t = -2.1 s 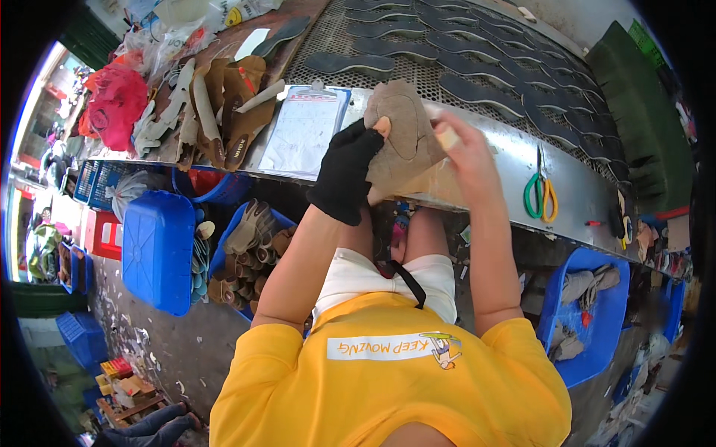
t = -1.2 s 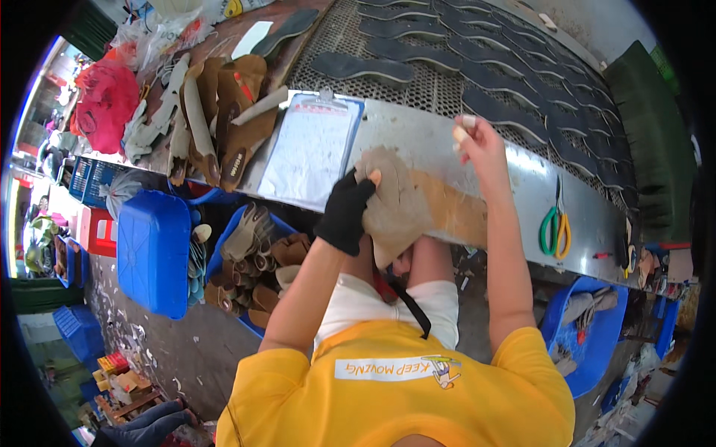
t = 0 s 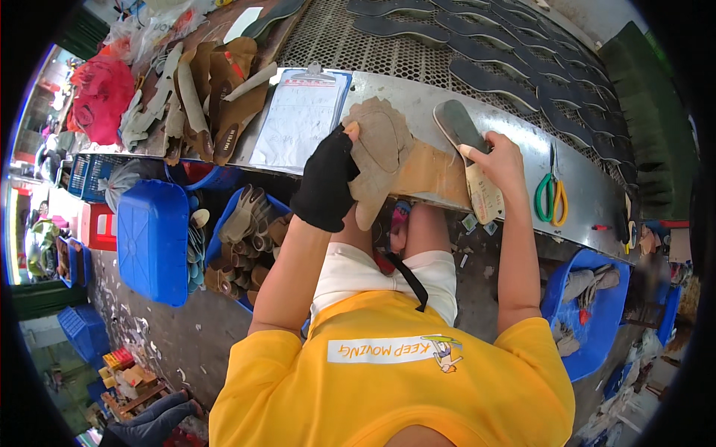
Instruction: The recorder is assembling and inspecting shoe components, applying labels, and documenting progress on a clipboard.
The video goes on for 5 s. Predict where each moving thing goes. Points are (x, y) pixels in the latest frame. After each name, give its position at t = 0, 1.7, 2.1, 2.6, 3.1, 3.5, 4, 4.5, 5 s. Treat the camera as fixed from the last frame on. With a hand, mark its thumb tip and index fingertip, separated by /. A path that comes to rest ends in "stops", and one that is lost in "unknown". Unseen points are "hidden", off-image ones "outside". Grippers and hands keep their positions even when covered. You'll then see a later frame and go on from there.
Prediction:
brown suede insole cover: (377, 156) (349, 195) (346, 197) (386, 168) (390, 185) (378, 181) (356, 138) (370, 130) (412, 262)
dark grey insole board with cream label: (470, 159) (395, 189) (395, 193) (441, 162) (428, 167) (417, 166) (338, 188) (349, 182) (340, 183)
left hand: (349, 125)/(374, 115) (317, 123)/(376, 109) (323, 133)/(374, 125) (383, 139)/(393, 121) (381, 175)/(393, 157) (370, 185)/(375, 158) (310, 205)/(310, 125) (322, 170)/(321, 113) (282, 110)/(303, 103)
right hand: (466, 149)/(487, 144) (408, 220)/(420, 192) (406, 218)/(412, 192) (468, 183)/(459, 154) (462, 177)/(457, 149) (445, 186)/(452, 156) (377, 243)/(402, 204) (444, 187)/(435, 164) (424, 219)/(387, 203)

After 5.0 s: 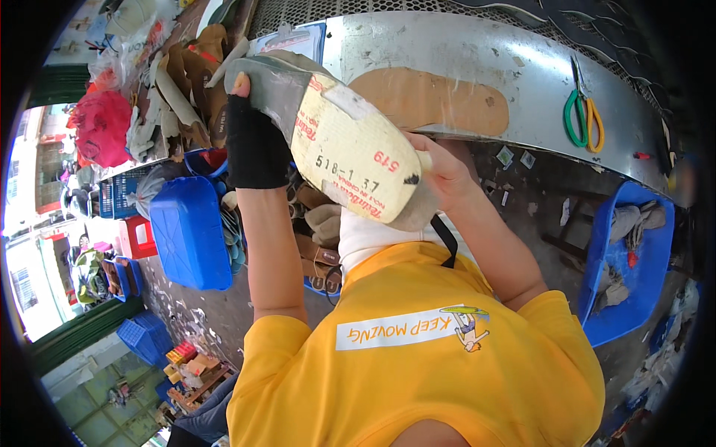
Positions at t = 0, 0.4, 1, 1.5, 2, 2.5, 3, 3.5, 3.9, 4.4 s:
brown suede insole cover: (416, 207) (338, 168) (411, 161) (414, 165) (410, 117) (417, 123) (416, 107) (405, 110) (356, 101) (361, 85)
dark grey insole board with cream label: (330, 134) (289, 184) (331, 155) (334, 152) (407, 122) (417, 127) (413, 113) (406, 114) (397, 75) (360, 71)
left hand: (235, 80)/(262, 65) (224, 119)/(255, 88) (252, 125)/(274, 113) (252, 125)/(270, 111) (364, 146)/(374, 128) (385, 170)/(390, 150) (385, 169)/(392, 154) (384, 177)/(376, 141) (368, 155)/(331, 106) (352, 114)/(349, 76)
right hand: (419, 154)/(373, 143) (410, 190)/(378, 178) (407, 177)/(398, 149) (411, 190)/(400, 154) (496, 93)/(469, 71) (431, 120)/(427, 82) (400, 161)/(392, 117) (458, 78)/(462, 46) (414, 93)/(407, 73) (394, 114)/(388, 85)

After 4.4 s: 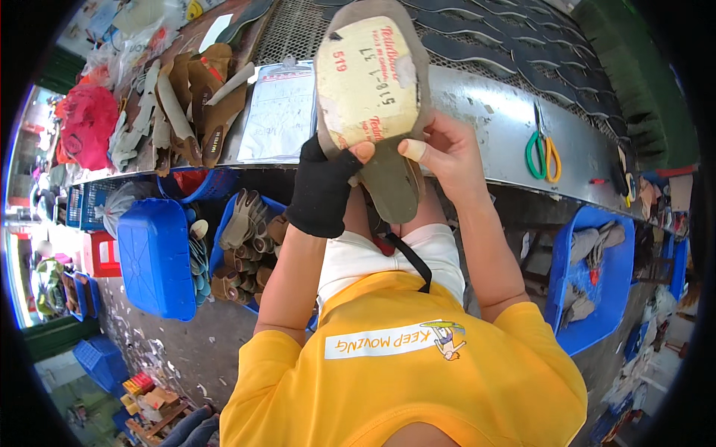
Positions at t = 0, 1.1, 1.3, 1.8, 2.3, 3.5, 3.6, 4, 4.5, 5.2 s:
brown suede insole cover: (375, 123) (385, 132) (381, 133) (411, 139) (393, 133) (417, 142) (416, 144) (389, 147) (405, 140) (384, 113)
dark grey insole board with cream label: (376, 112) (380, 126) (381, 126) (407, 139) (393, 133) (419, 142) (418, 140) (417, 142) (428, 131) (385, 115)
left hand: (367, 146)/(362, 115) (365, 137)/(365, 106) (369, 140)/(367, 111) (392, 155)/(379, 118) (376, 146)/(366, 114) (371, 106)/(387, 118) (359, 90)/(385, 83) (373, 134)/(385, 148) (399, 176)/(396, 157) (373, 137)/(377, 121)
right hand: (400, 149)/(396, 125) (405, 138)/(396, 138) (393, 154)/(401, 131) (450, 98)/(423, 89) (412, 127)/(405, 110) (408, 150)/(409, 109) (409, 146)/(408, 107) (409, 141)/(405, 108) (427, 121)/(425, 96) (392, 147)/(392, 141)

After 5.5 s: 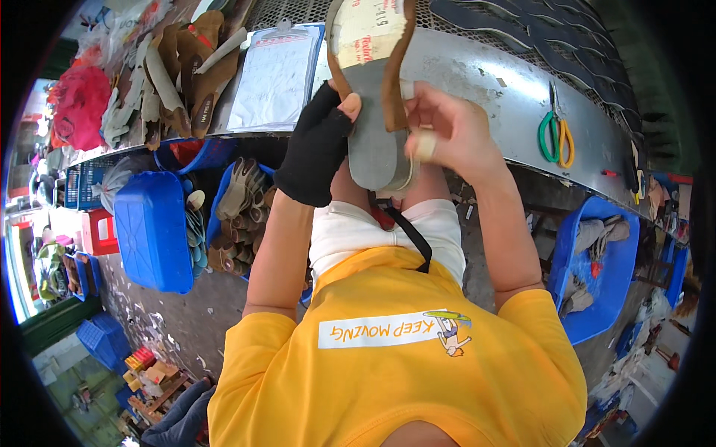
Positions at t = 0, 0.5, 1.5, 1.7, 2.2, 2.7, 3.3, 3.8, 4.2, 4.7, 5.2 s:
brown suede insole cover: (386, 84) (420, 94) (412, 117) (397, 128) (339, 121) (366, 134) (380, 131) (388, 129) (388, 136) (386, 151) (376, 147)
dark grey insole board with cream label: (373, 78) (423, 91) (422, 116) (419, 123) (339, 121) (366, 134) (380, 131) (388, 129) (388, 136) (386, 151) (376, 147)
left hand: (358, 99)/(367, 80) (397, 121)/(398, 98) (384, 96)/(402, 98) (378, 114)/(381, 100) (341, 94)/(318, 50) (362, 93)/(334, 53) (384, 109)/(348, 56) (393, 123)/(358, 61) (397, 137)/(364, 66) (398, 158)/(373, 74) (390, 162)/(379, 73)
right hand: (402, 126)/(397, 98) (416, 77)/(410, 70) (452, 64)/(428, 68) (447, 66)/(428, 65) (414, 105)/(404, 123) (386, 92)/(391, 82) (407, 75)/(413, 53) (435, 69)/(425, 32) (442, 79)/(437, 46) (447, 85)/(423, 57) (443, 81)/(425, 71)

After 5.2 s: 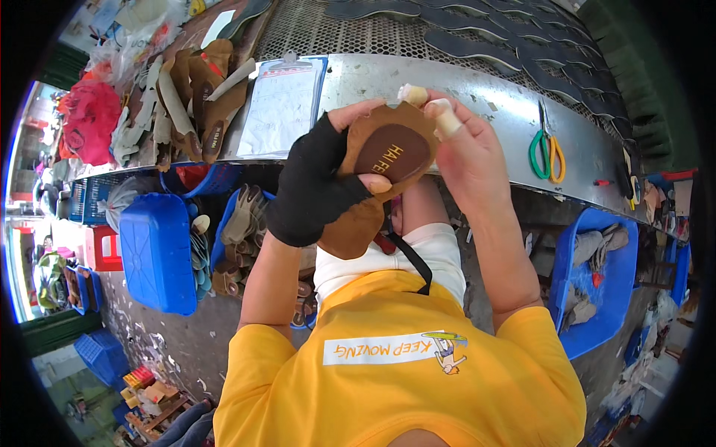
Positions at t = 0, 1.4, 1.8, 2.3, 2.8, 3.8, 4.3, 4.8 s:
brown suede insole cover: (375, 173) (359, 90) (303, 103) (304, 113) (290, 108) (322, 94) (339, 95) (354, 105)
dark grey insole board with cream label: (375, 173) (359, 90) (303, 103) (304, 113) (290, 108) (335, 99) (339, 95) (358, 108)
left hand: (387, 187)/(375, 108) (401, 143)/(390, 112) (336, 95)/(364, 83) (343, 105)/(372, 93) (353, 113)/(367, 96) (379, 162)/(359, 115) (388, 162)/(374, 114) (368, 131)/(378, 109)
right hand: (431, 113)/(415, 104) (411, 98)/(423, 81) (404, 123)/(415, 97) (418, 116)/(414, 95) (419, 123)/(420, 95) (411, 123)/(401, 111) (386, 125)/(379, 118) (422, 103)/(394, 110)

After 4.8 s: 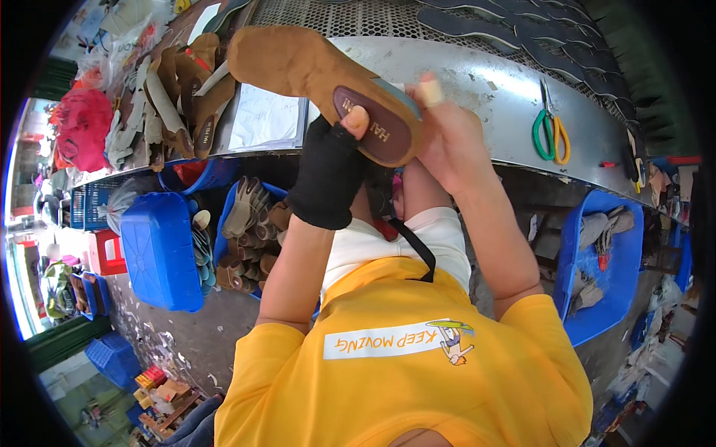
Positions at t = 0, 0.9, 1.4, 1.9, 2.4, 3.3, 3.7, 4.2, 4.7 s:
brown suede insole cover: (330, 84) (353, 60) (396, 60) (435, 66) (582, 116) (584, 128) stops
dark grey insole board with cream label: (336, 87) (353, 60) (396, 60) (435, 66) (582, 116) (584, 128) stops
brown suede insole cover with curled edge: (213, 106) (213, 106) (213, 106) (213, 106) (213, 106) (213, 106) (208, 91) (339, 122) (404, 126)
left hand: (361, 115)/(371, 91) (387, 78)/(390, 74) (378, 78)/(401, 81) (452, 115)/(452, 108) (420, 170)/(424, 155) (181, 121)/(177, 117) (179, 155)/(178, 153) (294, 87)/(315, 78) (356, 108)/(357, 90)
right hand: (418, 83)/(389, 91) (433, 111)/(421, 87) (444, 125)/(439, 96) (453, 157)/(487, 98) (582, 151)/(598, 143) (250, 65)/(247, 53) (223, 64)/(228, 56) (369, 192)/(361, 181) (414, 96)/(407, 80)

